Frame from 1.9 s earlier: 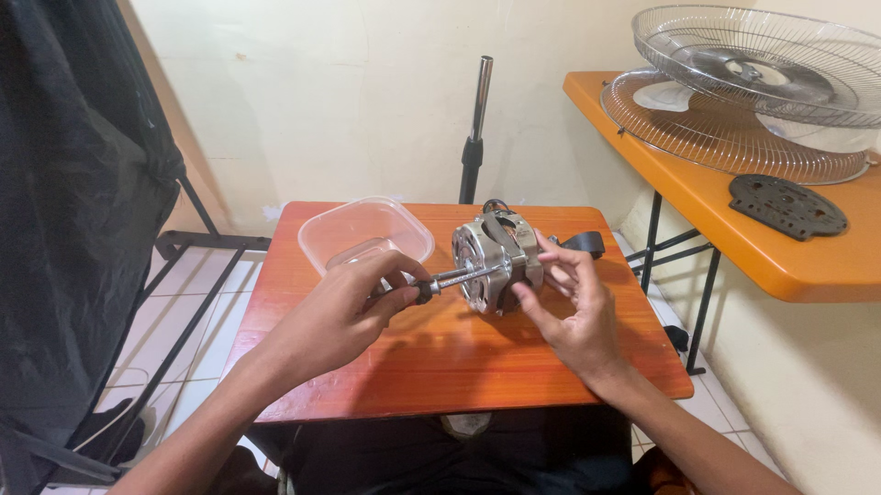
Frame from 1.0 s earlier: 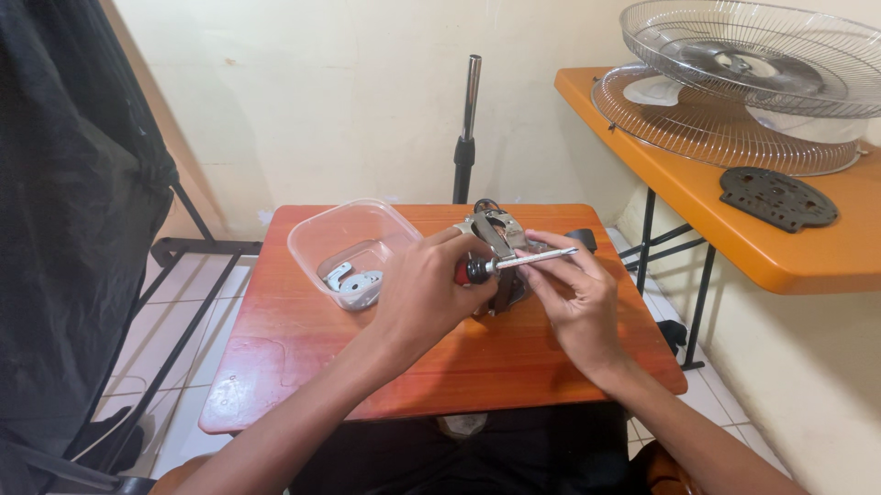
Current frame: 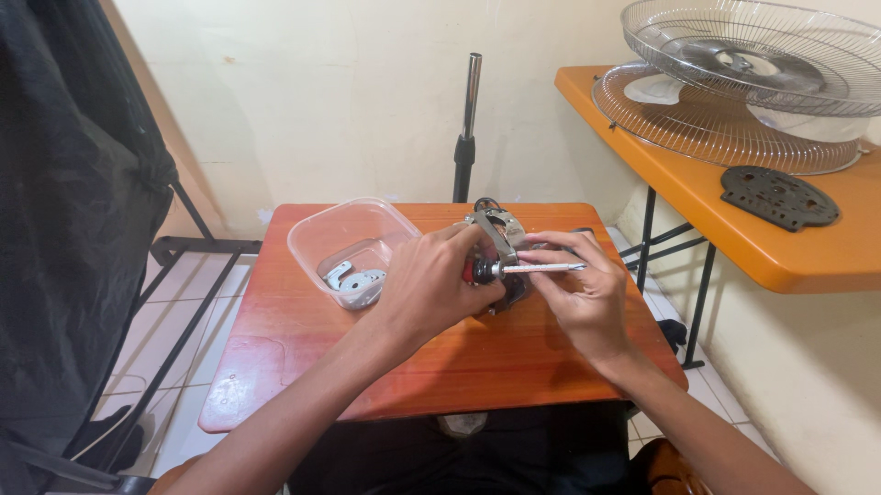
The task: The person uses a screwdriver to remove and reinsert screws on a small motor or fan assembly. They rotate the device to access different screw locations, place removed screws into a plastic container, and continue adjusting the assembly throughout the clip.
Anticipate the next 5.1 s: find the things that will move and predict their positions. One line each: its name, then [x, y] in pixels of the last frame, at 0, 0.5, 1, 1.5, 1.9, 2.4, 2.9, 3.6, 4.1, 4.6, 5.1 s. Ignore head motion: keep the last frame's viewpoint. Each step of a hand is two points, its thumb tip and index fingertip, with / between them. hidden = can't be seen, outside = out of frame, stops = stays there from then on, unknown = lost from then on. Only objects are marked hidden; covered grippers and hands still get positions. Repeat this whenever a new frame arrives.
red and black screwdriver: [505, 269] [501, 266] [499, 263] [500, 265] [498, 263] [489, 272] [490, 278] [474, 276] [454, 258] [409, 267] [358, 249]
metal fan motor: [502, 256] [502, 256] [501, 255] [501, 256] [499, 256] [496, 256] [496, 260] [496, 262] [495, 266] [484, 275] [484, 275]
long metal screw: hidden hidden hidden hidden hidden hidden hidden hidden [456, 275] [430, 281] [374, 236]
left hand: [494, 285]/[482, 255] [490, 284]/[481, 256] [491, 282]/[481, 253] [492, 282]/[483, 255] [492, 281]/[483, 254] [479, 291]/[472, 258] [478, 297]/[470, 264] [473, 303]/[470, 272] [464, 291]/[460, 263] [423, 289]/[421, 264] [369, 263]/[365, 238]
right hand: [531, 271]/[522, 250] [535, 268]/[522, 243] [530, 271]/[529, 256] [529, 272]/[521, 243] [526, 272]/[528, 262] [529, 272]/[534, 254] [524, 277]/[522, 250] [515, 277]/[511, 254] [499, 277]/[493, 258] [470, 270]/[457, 257] [405, 228]/[397, 226]

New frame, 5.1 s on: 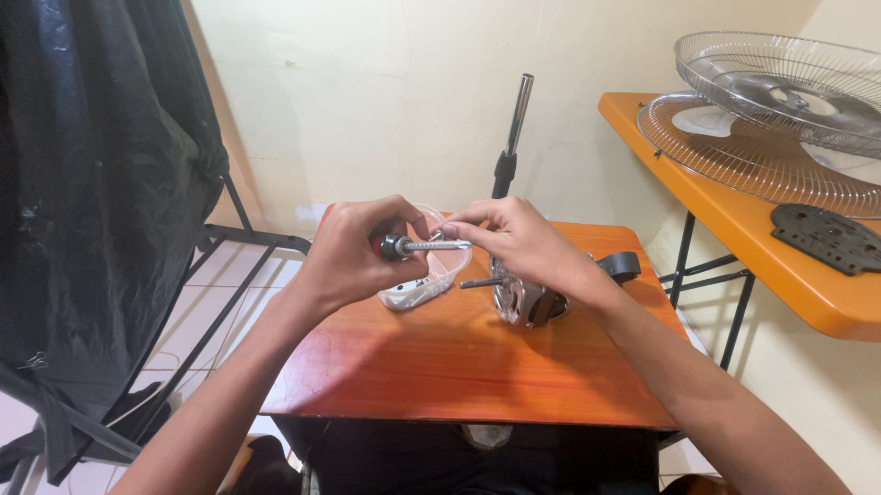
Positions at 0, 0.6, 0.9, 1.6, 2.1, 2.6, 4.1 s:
red and black screwdriver: [410, 246] [412, 237] [432, 229] [455, 302] [455, 316] [450, 310] [450, 301]
metal fan motor: [530, 286] [531, 279] [536, 275] [543, 262] [535, 269] [535, 263] [513, 243]
long metal screw: [435, 234] [409, 248] stops
left hand: [419, 260]/[417, 236] [388, 241]/[391, 237] [431, 241]/[424, 232] [453, 316]/[474, 292] [453, 342]/[469, 306] [440, 342]/[463, 300] [443, 327]/[463, 291]
right hand: [454, 230]/[445, 227] [503, 256]/[498, 236] [518, 292]/[527, 241] [519, 302]/[552, 225] [547, 319]/[546, 228] [559, 306]/[542, 222] [534, 270]/[531, 204]

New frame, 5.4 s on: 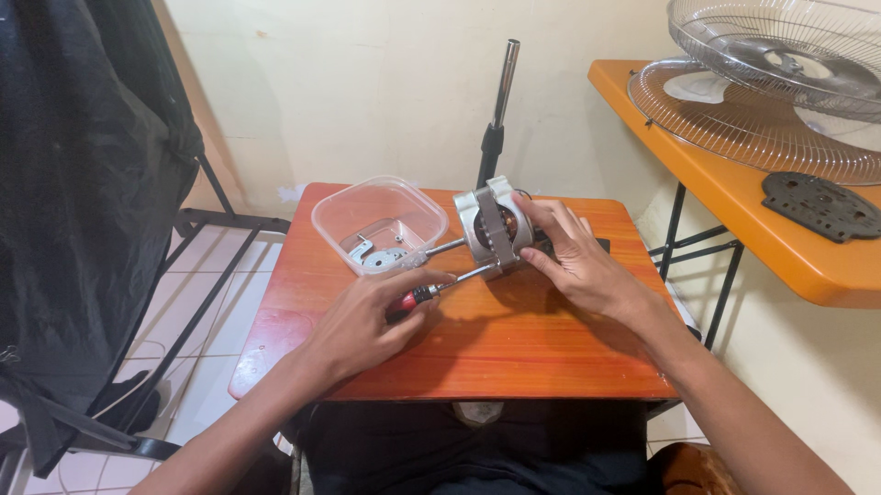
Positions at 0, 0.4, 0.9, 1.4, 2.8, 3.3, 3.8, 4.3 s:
red and black screwdriver: [432, 289] [433, 294] [430, 295] [431, 294] [437, 286] [440, 287] [448, 292] [448, 296]
left hand: [426, 313]/[447, 279] [432, 304]/[451, 291] [428, 306]/[443, 290] [431, 308]/[447, 287] [441, 304]/[462, 276] [439, 318]/[466, 271] [444, 299]/[466, 281] [451, 316]/[484, 272]

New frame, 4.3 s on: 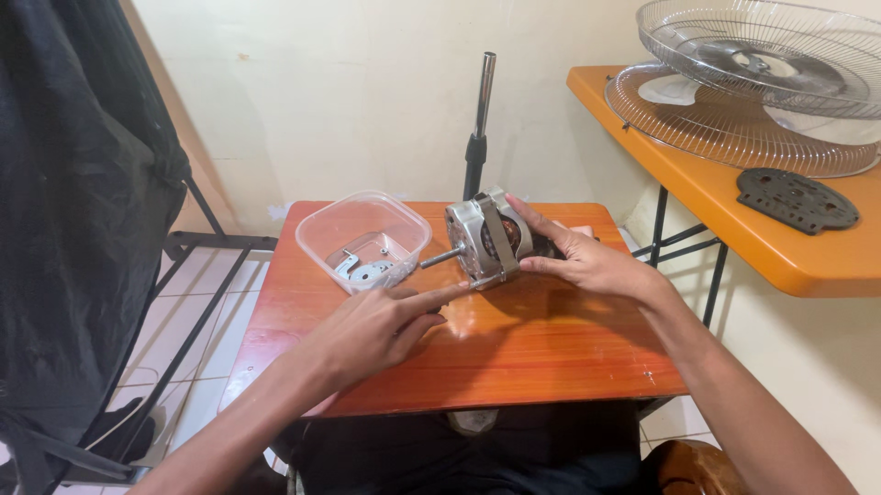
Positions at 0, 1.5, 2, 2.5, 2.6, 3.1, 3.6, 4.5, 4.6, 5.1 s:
red and black screwdriver: [435, 305] [437, 290] [439, 288] [435, 284] [436, 288] [440, 295] [438, 292] [440, 307] stops
left hand: [439, 324]/[469, 279] [433, 317]/[404, 303] [427, 296]/[408, 281] [420, 291]/[399, 275] [425, 301]/[396, 284] [412, 299]/[410, 268] [413, 311]/[408, 286] [425, 317]/[418, 311] [426, 318]/[418, 309] [420, 334]/[417, 299]
right hand: [520, 269]/[508, 197] [523, 268]/[514, 193] [525, 273]/[517, 192] [528, 283]/[520, 196] [527, 280]/[521, 197] [532, 279]/[527, 199] [531, 277]/[526, 198] [533, 303]/[529, 205] stops

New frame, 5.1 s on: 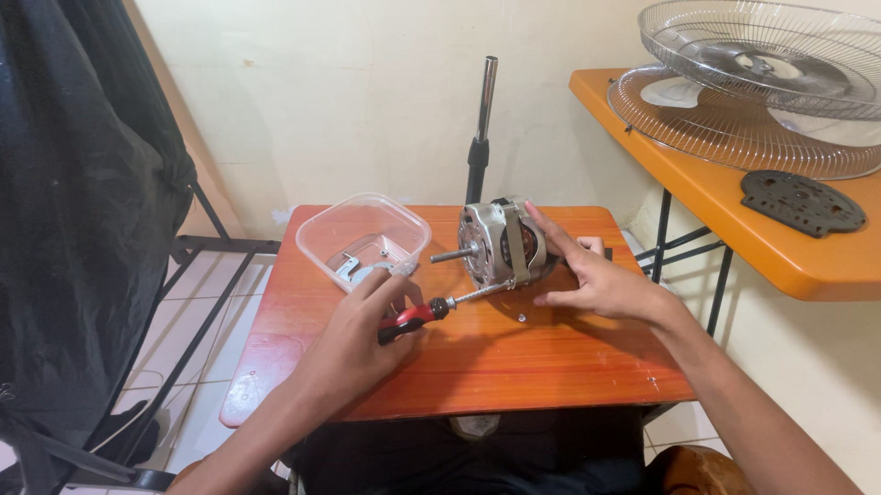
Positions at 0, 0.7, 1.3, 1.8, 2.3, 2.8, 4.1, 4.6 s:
red and black screwdriver: [440, 308] [444, 316] [495, 298] [508, 310] [463, 301] [349, 226] [473, 269] [487, 273]
metal fan motor: [507, 243] [501, 244] [503, 243] [502, 243] [505, 241] [505, 241] [508, 247] [522, 258]
small metal nut: [522, 318] [522, 318] [522, 318] [537, 356] hidden hidden hidden hidden
long metal screw: [511, 285] [511, 285] hidden hidden [469, 280] [377, 254] hidden hidden
left hand: [421, 337]/[418, 302] [446, 340]/[450, 302] [485, 309]/[493, 282] [482, 299]/[487, 283] [458, 309]/[449, 280] [365, 257]/[351, 248] [484, 306]/[458, 212] [510, 317]/[474, 229]
right hand: [537, 306]/[530, 208] [529, 301]/[531, 225] [532, 296]/[533, 277] [539, 371]/[539, 348] [512, 362]/[507, 347] [399, 261]/[394, 248] [518, 293]/[533, 208] [536, 311]/[544, 212]

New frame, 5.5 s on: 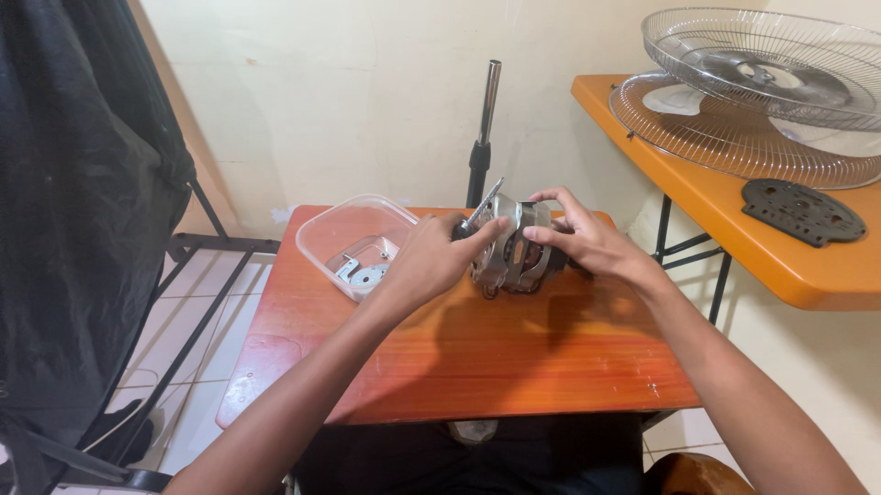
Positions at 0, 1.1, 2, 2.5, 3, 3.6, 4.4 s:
red and black screwdriver: [474, 216] [529, 222] [456, 277] [464, 276] [473, 267] [490, 214] [494, 217]
metal fan motor: [518, 246] [557, 248] [553, 252] [554, 250] [550, 250] stops
left hand: [505, 223]/[472, 250] [538, 237]/[534, 211] [450, 287]/[473, 266] [458, 287]/[482, 265] [445, 291]/[478, 259] [508, 217]/[482, 200] [518, 178]/[510, 217]
right hand: [532, 233]/[535, 204] [565, 290]/[571, 204] [569, 282]/[571, 205] [570, 279]/[573, 205] [563, 275]/[567, 204] [560, 270]/[563, 201] [555, 269]/[557, 200]

